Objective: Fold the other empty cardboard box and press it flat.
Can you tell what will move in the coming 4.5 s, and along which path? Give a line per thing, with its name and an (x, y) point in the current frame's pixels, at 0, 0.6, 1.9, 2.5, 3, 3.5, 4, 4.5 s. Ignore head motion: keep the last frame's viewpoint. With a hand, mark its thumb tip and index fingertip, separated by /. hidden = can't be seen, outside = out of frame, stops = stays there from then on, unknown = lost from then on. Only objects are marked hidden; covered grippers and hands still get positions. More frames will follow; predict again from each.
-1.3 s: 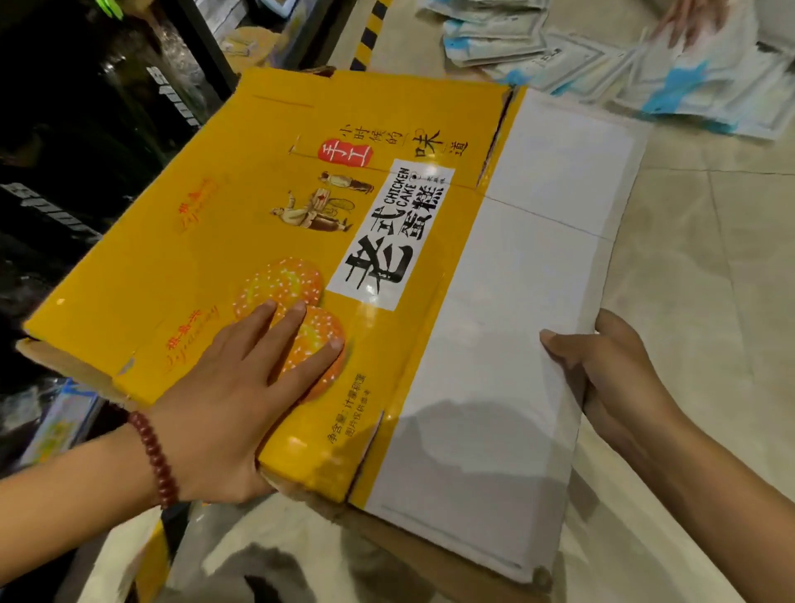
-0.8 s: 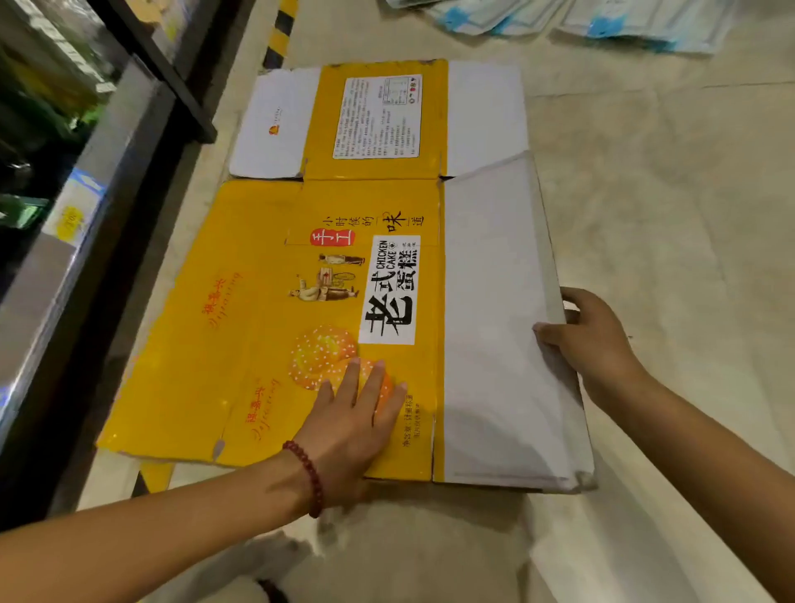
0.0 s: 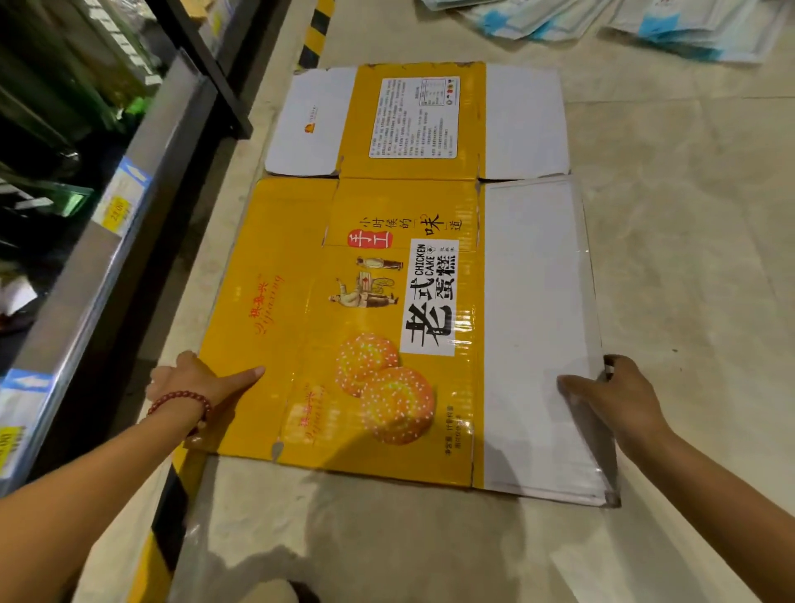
yellow and white cake box: (404, 274) (400, 252) hidden hidden hidden hidden hidden hidden
left hand: (261, 369)/(193, 357) (231, 353)/(211, 346) unknown
right hand: (556, 379)/(578, 368) (566, 362)/(583, 361) unknown

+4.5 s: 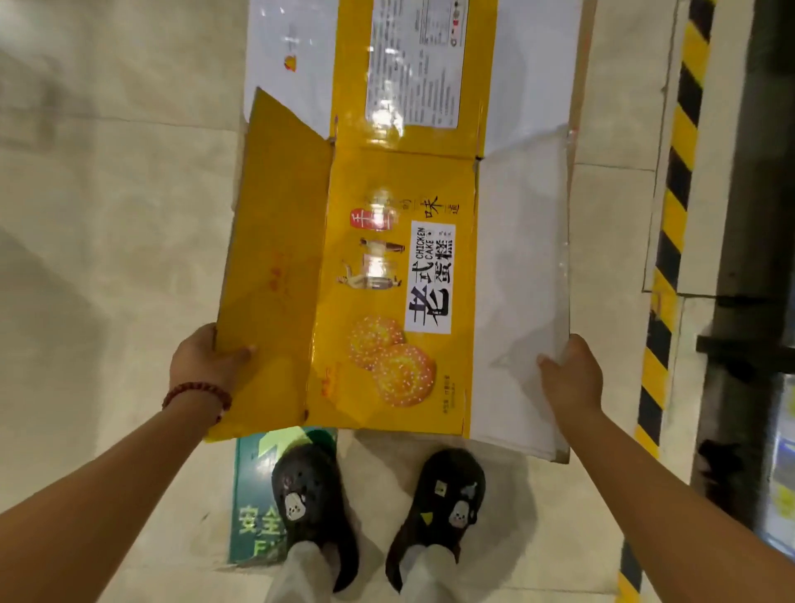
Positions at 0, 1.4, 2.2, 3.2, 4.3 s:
yellow and white cake box: (397, 224) (408, 245) hidden hidden hidden
flattened brown cardboard box: (583, 68) (595, 139) hidden hidden hidden
left hand: (251, 343)/(231, 336) (245, 379)/(212, 370) unknown
right hand: (544, 353)/(551, 347) (547, 384)/(570, 373) unknown

